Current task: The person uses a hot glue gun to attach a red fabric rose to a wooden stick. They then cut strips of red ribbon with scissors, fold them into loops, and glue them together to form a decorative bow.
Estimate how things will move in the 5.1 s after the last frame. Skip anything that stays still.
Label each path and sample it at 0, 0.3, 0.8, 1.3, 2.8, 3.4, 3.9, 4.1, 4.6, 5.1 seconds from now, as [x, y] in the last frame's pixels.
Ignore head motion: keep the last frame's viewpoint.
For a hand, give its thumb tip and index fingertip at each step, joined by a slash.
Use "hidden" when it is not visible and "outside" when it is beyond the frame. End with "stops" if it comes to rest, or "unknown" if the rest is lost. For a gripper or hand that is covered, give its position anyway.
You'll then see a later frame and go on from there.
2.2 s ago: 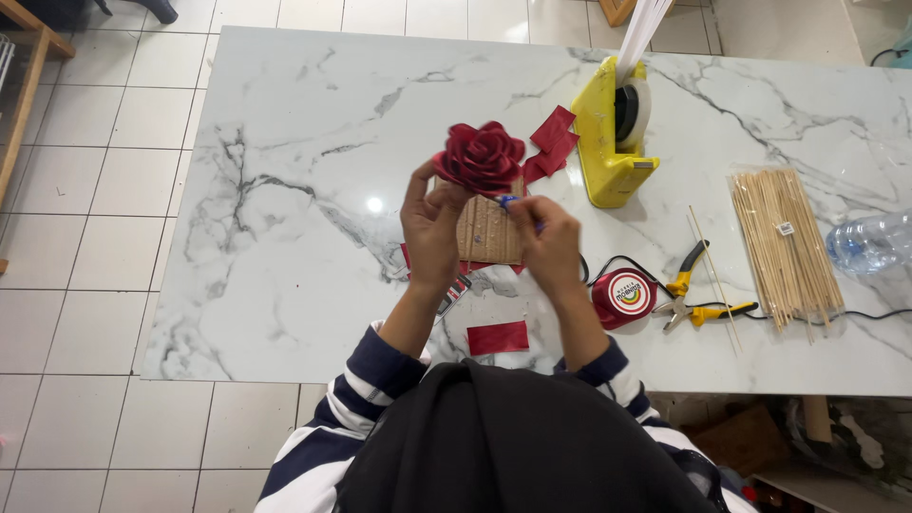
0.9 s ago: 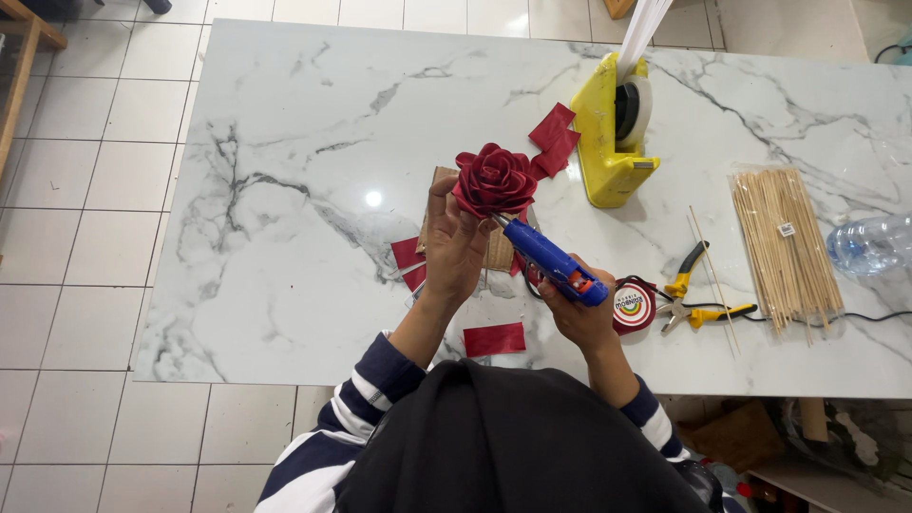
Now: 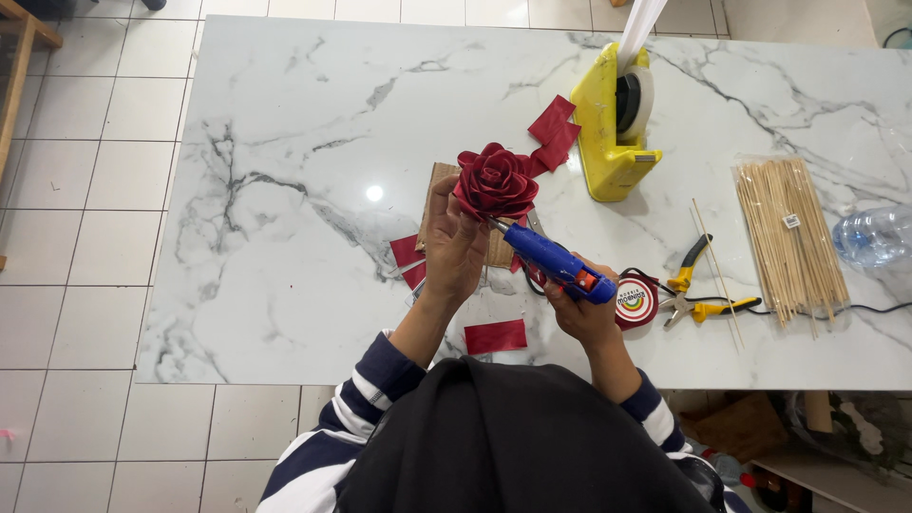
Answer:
red ribbon rose on a stick: [494, 182] [485, 177] [440, 159] [411, 191] [404, 209] stops
blue hot glue gun: [556, 261] [566, 261] [516, 211] [515, 206] [507, 195] [559, 189] stops
long white glue stick: hidden hidden hidden hidden [551, 221] [697, 241] [729, 248] [711, 245] [723, 252] [694, 254]
left hand: [467, 213]/[457, 175] [459, 210]/[448, 174] [425, 183]/[413, 160] [416, 201]/[398, 184] [537, 228]/[545, 222] [567, 225]/[588, 214] [575, 239]/[583, 231] [573, 243]/[585, 229] [568, 240]/[573, 231] [570, 240]/[576, 232]
right hand: [551, 282]/[556, 287] [548, 279]/[559, 281] [519, 223]/[527, 229] [663, 21]/[666, 16] [576, 251]/[559, 221] [666, 226]/[659, 212] [662, 224]/[664, 222] [663, 226]/[660, 227] [655, 223]/[656, 226] [641, 244]/[666, 202]

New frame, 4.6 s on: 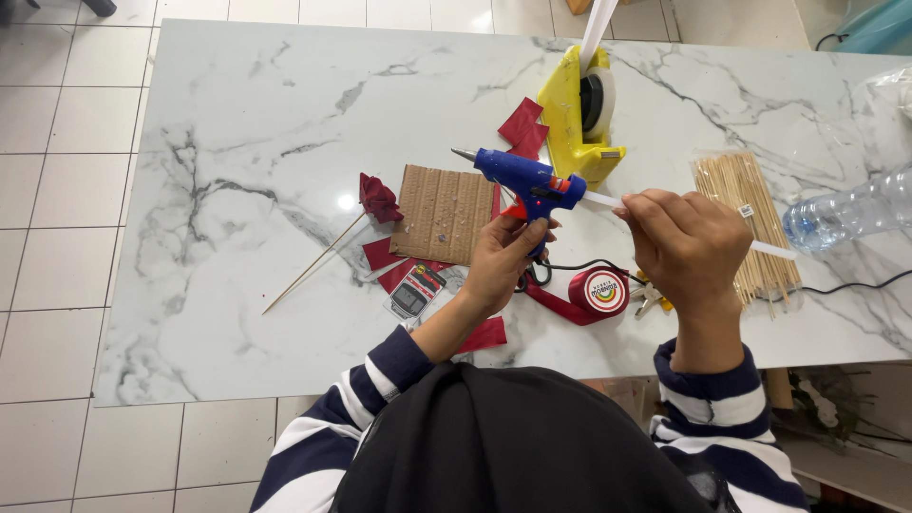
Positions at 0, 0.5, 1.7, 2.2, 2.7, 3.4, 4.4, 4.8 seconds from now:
red ribbon rose on a stick: [379, 198] [379, 198] [411, 150] [476, 171] [479, 183] [452, 181] [488, 220] [513, 241]
blue hot glue gun: [529, 182] [534, 181] [567, 228] [570, 259] [556, 265] [589, 267] [457, 205] [457, 205]
long white glue stick: [690, 225] [663, 231] [698, 284] [731, 368] [725, 388] [738, 389] [562, 163] [562, 163]
left hand: [544, 223]/[548, 215] [546, 223]/[550, 216] [406, 180]/[422, 182] [431, 199]/[478, 229] [438, 218]/[486, 200] [432, 210]/[460, 228] [458, 248]/[476, 243] [491, 265]/[493, 256]
right hand: [626, 200]/[626, 203] [613, 221]/[635, 180] [546, 253]/[543, 235] [555, 278]/[562, 268] [540, 287]/[556, 279] [569, 290]/[583, 276] [475, 255]/[493, 223] [484, 262]/[499, 243]

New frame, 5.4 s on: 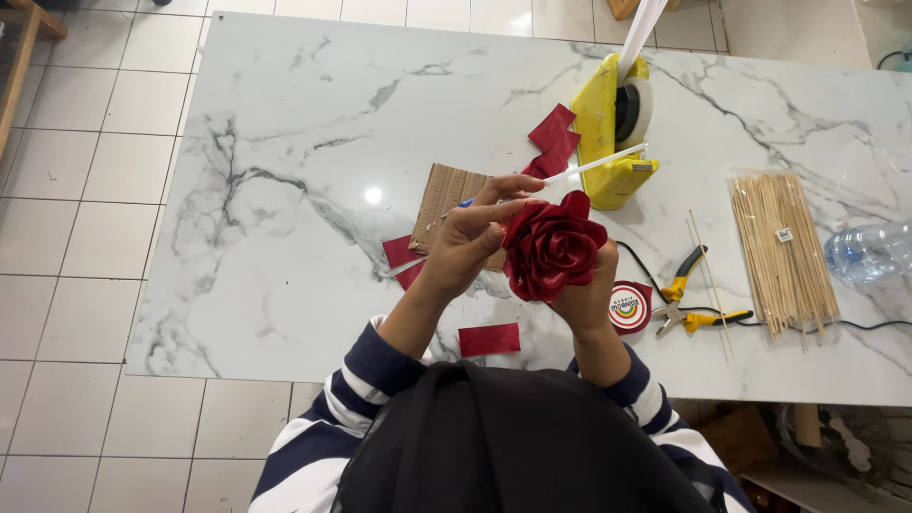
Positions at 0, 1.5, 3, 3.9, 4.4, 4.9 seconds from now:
red ribbon rose on a stick: [553, 248] [502, 261] [544, 292] [561, 255] [610, 174] [647, 114]
left hand: [506, 233]/[542, 198] [503, 251]/[511, 206] [498, 265]/[527, 204] [514, 251]/[538, 186] [501, 203]/[524, 169] [510, 221]/[522, 218]
right hand: [525, 253]/[536, 249] [510, 242]/[517, 230] [517, 265]/[524, 258] [538, 245]/[548, 252] [606, 212]/[619, 220] [668, 149]/[667, 141]

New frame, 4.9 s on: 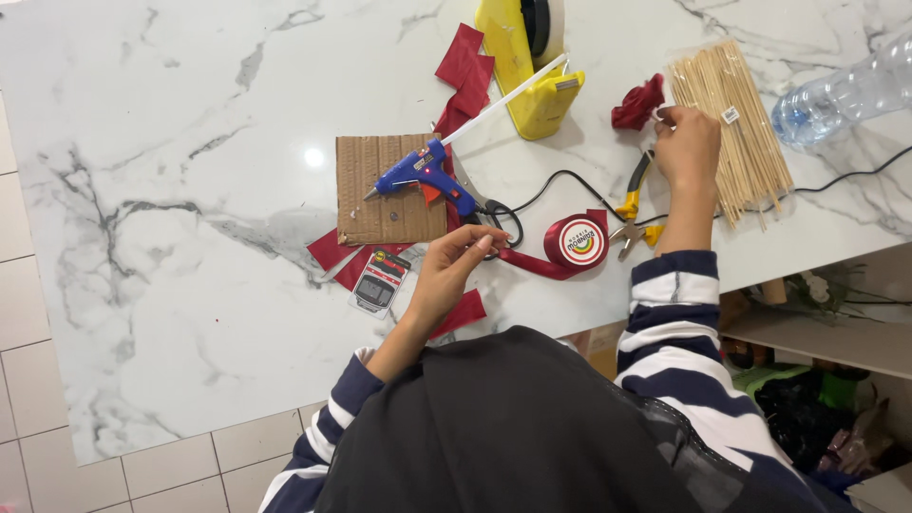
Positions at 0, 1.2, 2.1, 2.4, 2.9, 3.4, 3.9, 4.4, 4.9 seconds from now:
red ribbon rose on a stick: [638, 104] [686, 203] stops
blue hot glue gun: [420, 171] [478, 180] [575, 180] [607, 186] [535, 128] stops
long white glue stick: [504, 98] [565, 135] [682, 213] [712, 241] [623, 139] [639, 140] stops
brown cardboard square: [389, 190] [443, 202] [529, 160] [570, 163] [502, 143] [488, 126] stops
small printed card: [380, 281] [380, 281] [380, 281] [380, 281] [380, 281] [380, 281] [422, 328] [410, 342] [299, 309]
long red ribbon tail: [523, 261] [523, 261] [523, 261] [523, 261] [477, 259] [467, 244] [467, 244] [473, 217] [484, 187]
short red ribbon strip: [459, 54] [459, 54] [483, 125] [460, 155] [405, 195] [377, 198] stops
short red ribbon strip: [475, 81] [475, 81] [477, 160] [477, 176] [425, 204] [412, 203] [416, 215] [408, 202] [408, 202]
left hand: [494, 237]/[507, 230] [415, 197]/[394, 187] [490, 169]/[498, 146] [482, 205]/[485, 176] [447, 241]/[437, 211] [423, 209]/[418, 213] [406, 222]/[410, 217] [470, 202]/[467, 195] [461, 134]/[469, 104]
right hand: [659, 127]/[658, 118] [493, 196]/[511, 185] [569, 199]/[573, 207] [595, 198]/[597, 208] [528, 139]/[534, 156] [535, 173]/[562, 156] [434, 301]/[451, 259] [465, 287]/[466, 257] [480, 245]/[486, 238]

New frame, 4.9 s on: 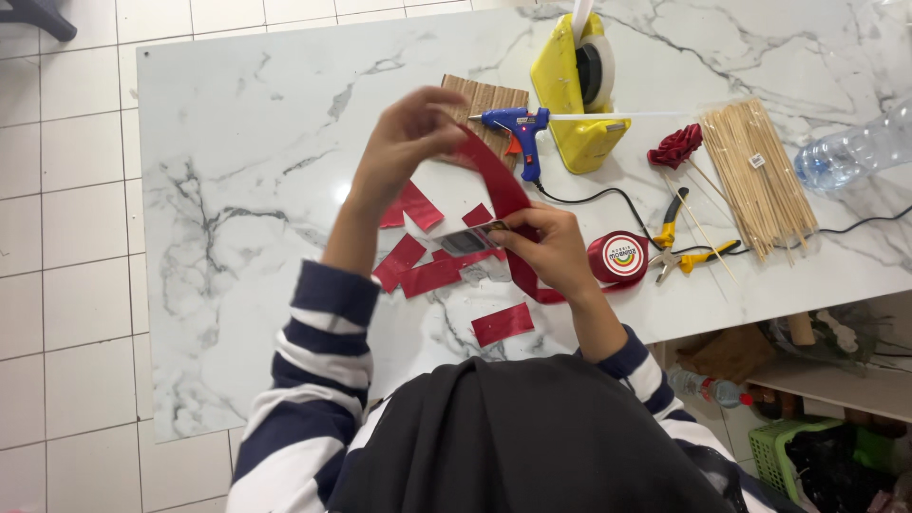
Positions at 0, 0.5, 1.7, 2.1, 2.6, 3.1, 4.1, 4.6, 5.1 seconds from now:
small printed card: [472, 238] [475, 267] [659, 246] [597, 217] [569, 239] [578, 296] [573, 354] [561, 340] [564, 331]
red ribbon spool: [618, 258] [618, 258] [618, 258] [618, 258] [618, 258] [631, 228] [642, 202] [638, 210] [638, 210]
long red ribbon tail: [497, 178] [510, 193] [549, 203] [551, 202] [540, 218] [535, 251] [517, 268] [518, 286] [532, 280]
left hand: [465, 135]/[468, 108] [496, 176]/[489, 144] [543, 192]/[540, 186] [509, 206]/[515, 244] [514, 207]/[526, 206] [535, 211]/[538, 204] [517, 258]/[521, 248] [530, 264]/[534, 258] [541, 276]/[540, 272]
right hand: [492, 236]/[496, 229] [499, 266]/[505, 256] [573, 188]/[572, 165] [584, 167]/[582, 161] [556, 188]/[559, 185] [544, 222]/[544, 218] [618, 208]/[652, 174] [546, 252]/[544, 245] [563, 215]/[542, 194]

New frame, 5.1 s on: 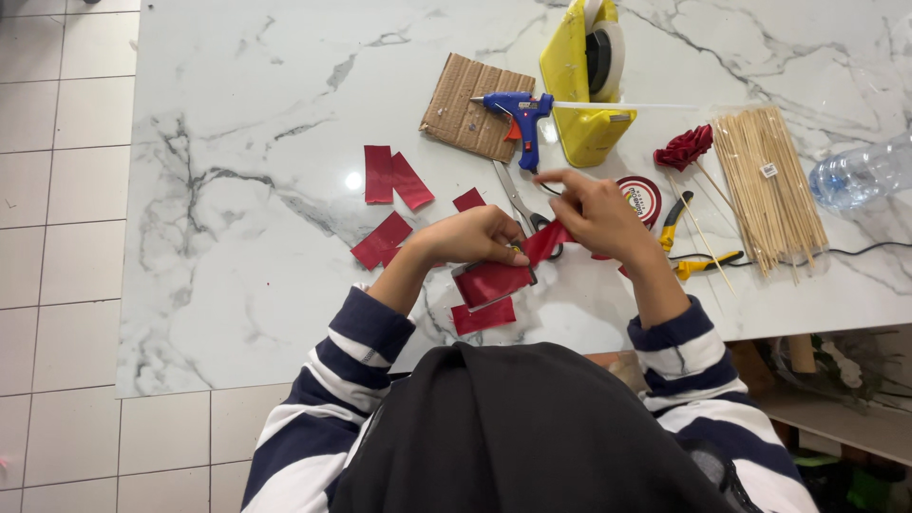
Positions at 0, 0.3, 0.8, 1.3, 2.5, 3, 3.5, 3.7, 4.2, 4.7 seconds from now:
small printed card: [493, 282] [517, 243] [526, 248] [530, 243] [539, 255] [548, 249] [551, 258] [552, 255] [564, 279] [590, 281]
long red ribbon tail: [513, 266] [524, 226] [532, 234] [534, 229] [542, 234] [550, 236] [557, 241] [558, 241] [570, 267] [599, 264]
left hand: [524, 265]/[526, 262] [528, 203]/[526, 212] [534, 209]/[534, 213] [534, 201]/[536, 209] [530, 226]/[546, 225] [533, 220]/[550, 217] [557, 226]/[564, 217] [554, 216]/[558, 210] [568, 254]/[578, 247] [591, 250]/[602, 245]
right hand: [556, 204]/[535, 179] [557, 246]/[553, 243] [542, 258]/[527, 259] [557, 230]/[552, 241] [558, 253]/[544, 260] [556, 256]/[559, 258] [563, 270]/[561, 273] [587, 259]/[579, 252] [585, 271]/[578, 276] [609, 284]/[605, 282]

